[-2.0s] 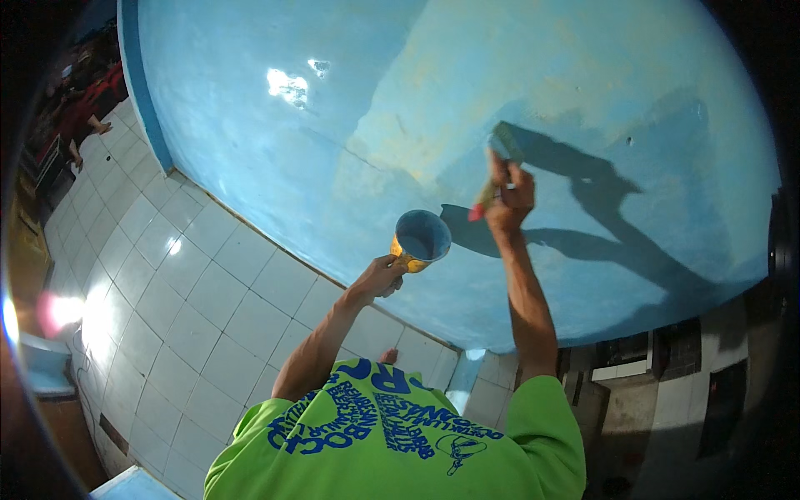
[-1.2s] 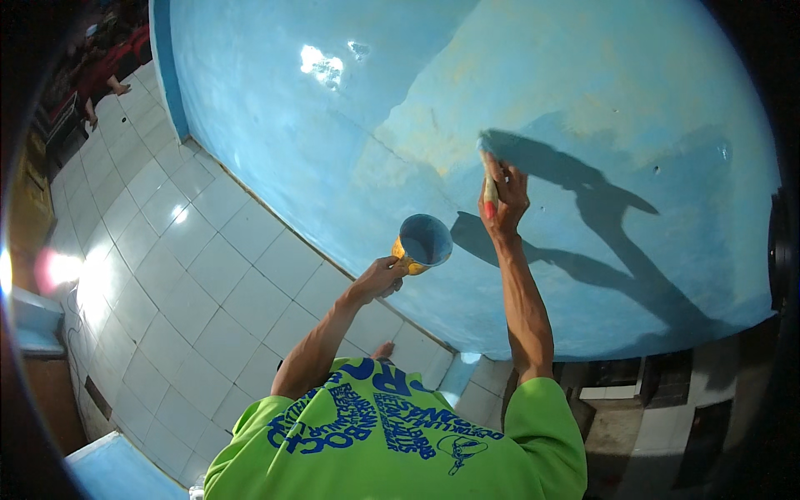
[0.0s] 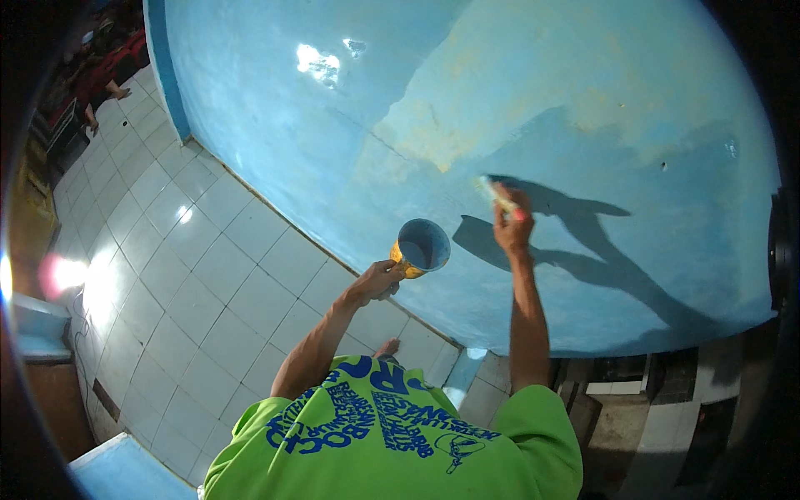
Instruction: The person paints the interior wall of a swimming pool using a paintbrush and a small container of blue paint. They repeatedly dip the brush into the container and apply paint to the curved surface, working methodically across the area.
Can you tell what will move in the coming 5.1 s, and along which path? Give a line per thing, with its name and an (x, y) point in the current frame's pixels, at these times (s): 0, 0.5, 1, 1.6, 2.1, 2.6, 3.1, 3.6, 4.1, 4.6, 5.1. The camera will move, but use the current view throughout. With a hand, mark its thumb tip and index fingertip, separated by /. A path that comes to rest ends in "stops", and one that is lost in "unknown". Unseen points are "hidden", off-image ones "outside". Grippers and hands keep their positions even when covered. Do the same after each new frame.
orange paint scoop with handle: (420, 247) (432, 242) (444, 230) (427, 233) (409, 232) (410, 227) (398, 225) (389, 242) (370, 222) (381, 236) (377, 245)
wooden paintbrush with red tip: (500, 196) (510, 199) (549, 122) (538, 113) (422, 185) (450, 150) (454, 131) (401, 186) (426, 142) (530, 156) (426, 213)
left hand: (405, 271)/(403, 276) (414, 266)/(410, 273) (426, 258)/(425, 262) (412, 260)/(410, 267) (396, 260)/(396, 263) (397, 255)/(397, 261) (389, 251)/(389, 259) (383, 269)/(383, 273) (358, 256)/(359, 256) (361, 271)/(360, 271) (362, 276)/(359, 281)
right hand: (497, 201)/(499, 186) (511, 210)/(506, 185) (545, 125)/(549, 101) (530, 119)/(537, 97) (430, 187)/(421, 170) (456, 160)/(441, 139) (462, 132)/(450, 109) (410, 189)/(400, 173) (431, 150)/(416, 130) (526, 152)/(531, 134) (421, 218)/(426, 203)

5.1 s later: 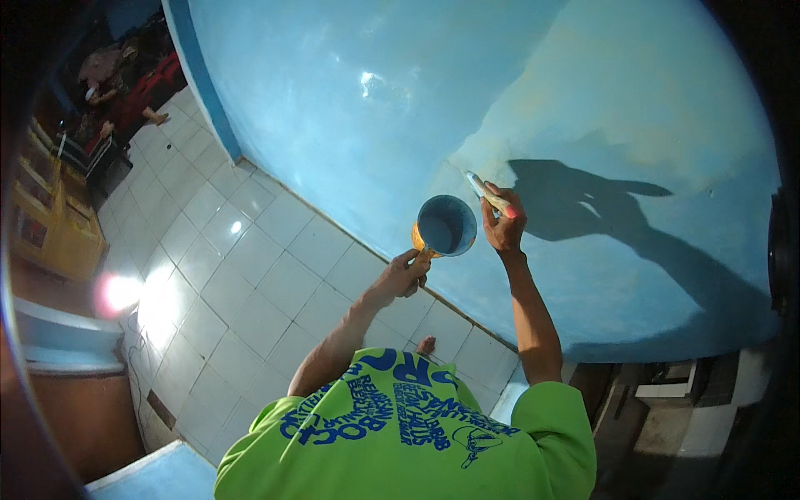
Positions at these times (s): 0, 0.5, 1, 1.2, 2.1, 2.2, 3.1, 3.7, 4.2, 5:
orange paint scoop with handle: (444, 229) (435, 234) (432, 224) (437, 226) (442, 217) (445, 212) (471, 222) (462, 222) (448, 219) (422, 222)
wooden paintbrush with red tip: (489, 195) (444, 226) (437, 223) (461, 214) (487, 216) (487, 213) (512, 173) (502, 154) (500, 140) (456, 130)
left hand: (430, 259)/(428, 265) (419, 271)/(418, 265) (416, 263)/(418, 258) (422, 256)/(423, 261) (432, 245)/(430, 248) (436, 239)/(433, 242) (464, 240)/(461, 246) (455, 241)/(454, 248) (440, 242)/(442, 248) (418, 250)/(420, 251)
right hand: (485, 200)/(488, 185) (440, 236)/(439, 225) (433, 232)/(434, 222) (454, 221)/(456, 211) (495, 220)/(492, 218) (495, 216)/(493, 214) (511, 175)/(515, 167) (502, 158)/(504, 149) (496, 144)/(501, 133) (457, 134)/(458, 125)

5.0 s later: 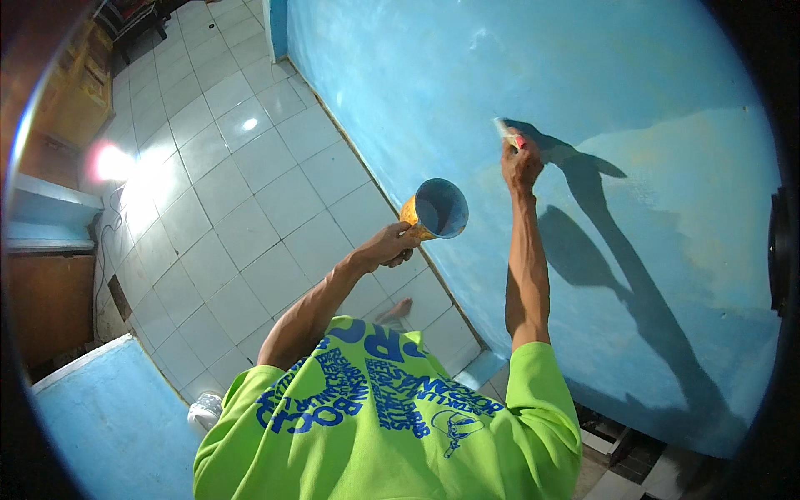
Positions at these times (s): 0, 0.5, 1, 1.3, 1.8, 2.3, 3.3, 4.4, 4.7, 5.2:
orange paint scoop with handle: (435, 211) (422, 207) (423, 213) (434, 214) (448, 211) (458, 206) (486, 212) stops
wooden paintbrush with red tip: (509, 134) (508, 143) (544, 206) (531, 182) (579, 147) (604, 133) (601, 130) (561, 178) (669, 180) (639, 186)
left hand: (419, 240)/(419, 240) (406, 238)/(405, 238) (405, 242)/(404, 241) (412, 241)/(411, 241) (424, 236)/(424, 238) (436, 235)/(433, 236) (456, 237)/(455, 241) (447, 240)/(445, 242) (446, 236)/(445, 240) (445, 233)/(445, 238)
right hand: (507, 138)/(513, 130) (505, 142)/(512, 137) (536, 204)/(545, 205) (528, 180)/(538, 173) (576, 147)/(584, 140) (591, 132)/(601, 123) (603, 141)/(597, 112) (578, 185)/(576, 160) (654, 171)/(667, 156) (632, 186)/(640, 167)

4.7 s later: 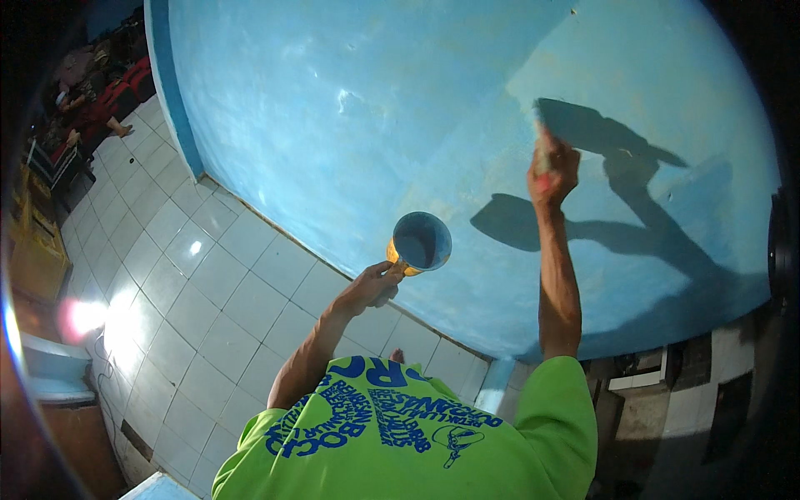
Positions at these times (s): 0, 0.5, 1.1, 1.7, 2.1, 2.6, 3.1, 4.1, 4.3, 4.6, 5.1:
orange paint scoop with handle: (419, 244) (421, 244) (421, 241) (415, 247) (410, 248) (392, 259) (359, 280) (362, 260) (367, 252) (368, 261) (388, 268)
wooden paintbrush with red tip: (542, 147) (523, 165) (536, 163) (486, 205) (480, 210) (455, 215) (431, 217) (412, 216) (438, 222) (408, 203) (502, 199)
left hand: (402, 273)/(403, 276) (400, 271)/(403, 275) (398, 271)/(401, 274) (392, 275)/(394, 275) (390, 276)/(391, 277) (373, 289)/(374, 291) (346, 309)/(347, 310) (348, 293)/(351, 293) (355, 291)/(359, 289) (354, 294)/(358, 294) (365, 300)/(368, 300)
right hand: (529, 148)/(532, 132) (519, 168)/(517, 152) (529, 163)/(531, 146) (486, 203)/(487, 188) (472, 208)/(475, 196) (448, 222)/(448, 205) (430, 220)/(429, 205) (416, 217)/(414, 207) (427, 217)/(433, 207) (413, 206)/(412, 195) (496, 202)/(500, 191)

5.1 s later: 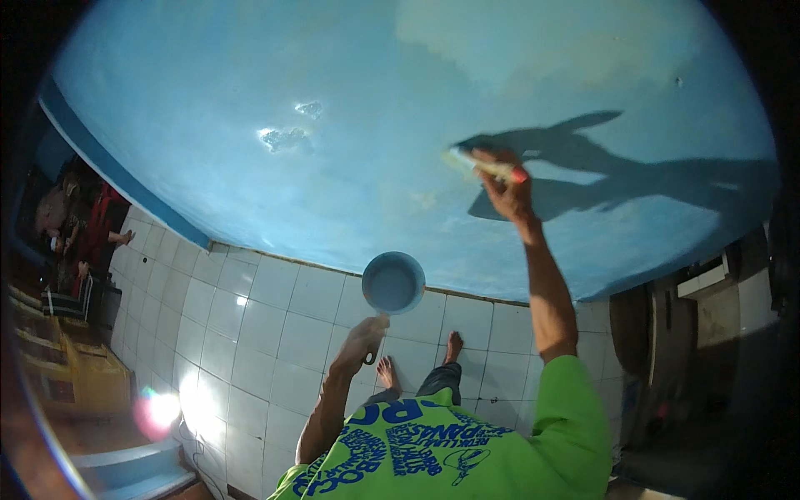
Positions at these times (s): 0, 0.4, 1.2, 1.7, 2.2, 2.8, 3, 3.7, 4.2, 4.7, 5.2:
orange paint scoop with handle: (392, 284) (407, 279) (395, 269) (393, 264) (386, 264) (370, 238) (369, 238) (373, 243) (378, 246) (398, 251) (453, 256)
wooden paintbrush with red tip: (482, 165) (470, 159) (493, 73) (417, 109) (397, 80) (436, 154) (404, 210) (370, 233) (384, 232) (449, 227) (497, 250)
left hand: (380, 327)/(385, 324) (393, 327)/(398, 318) (383, 318)/(388, 307) (381, 313)/(386, 301) (372, 310)/(383, 304) (365, 307)/(373, 290) (366, 308)/(374, 289) (375, 315)/(380, 293) (377, 318)/(382, 299) (389, 311)/(398, 300) (455, 306)/(451, 301)
right hand: (477, 171)/(475, 156) (478, 164)/(457, 148) (485, 88)/(472, 60) (427, 112)/(411, 96) (411, 83)/(401, 73) (420, 164)/(420, 135) (400, 215)/(395, 191) (383, 244)/(369, 231) (387, 245)/(378, 232) (461, 221)/(465, 210) (506, 254)/(505, 249)

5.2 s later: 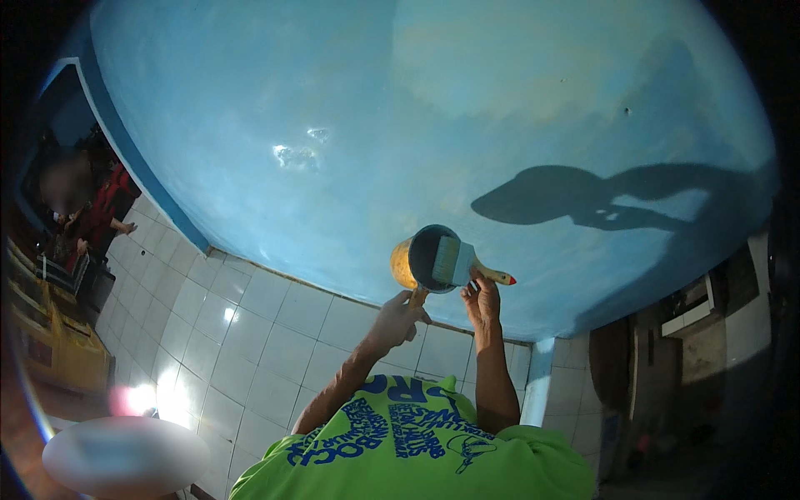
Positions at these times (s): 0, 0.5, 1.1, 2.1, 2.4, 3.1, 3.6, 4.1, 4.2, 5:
orange paint scoop with handle: (426, 261) (463, 235) (500, 212) (518, 222) (511, 224) (518, 225) (512, 232) (521, 231) (534, 227) (539, 227)
wooden paintbrush with red tip: (469, 266) (503, 232) (556, 194) (525, 126) (617, 47) (516, 155) (601, 89) (570, 143) (620, 88) (594, 118)
left hand: (424, 302)/(422, 301) (453, 276)/(453, 275) (479, 243)/(482, 248) (496, 239)/(496, 252) (492, 246)/(490, 259) (493, 247)/(495, 258) (489, 258)/(491, 265) (498, 258)/(499, 261) (508, 253)/(508, 260) (516, 257)/(517, 261)
right hand: (476, 270)/(476, 267) (515, 238)/(513, 231) (551, 206)/(559, 191) (529, 127)/(529, 111) (612, 51)/(613, 35) (516, 159)/(515, 141) (600, 92)/(598, 76) (576, 144)/(569, 122) (618, 94)/(616, 78) (594, 129)/(588, 113)

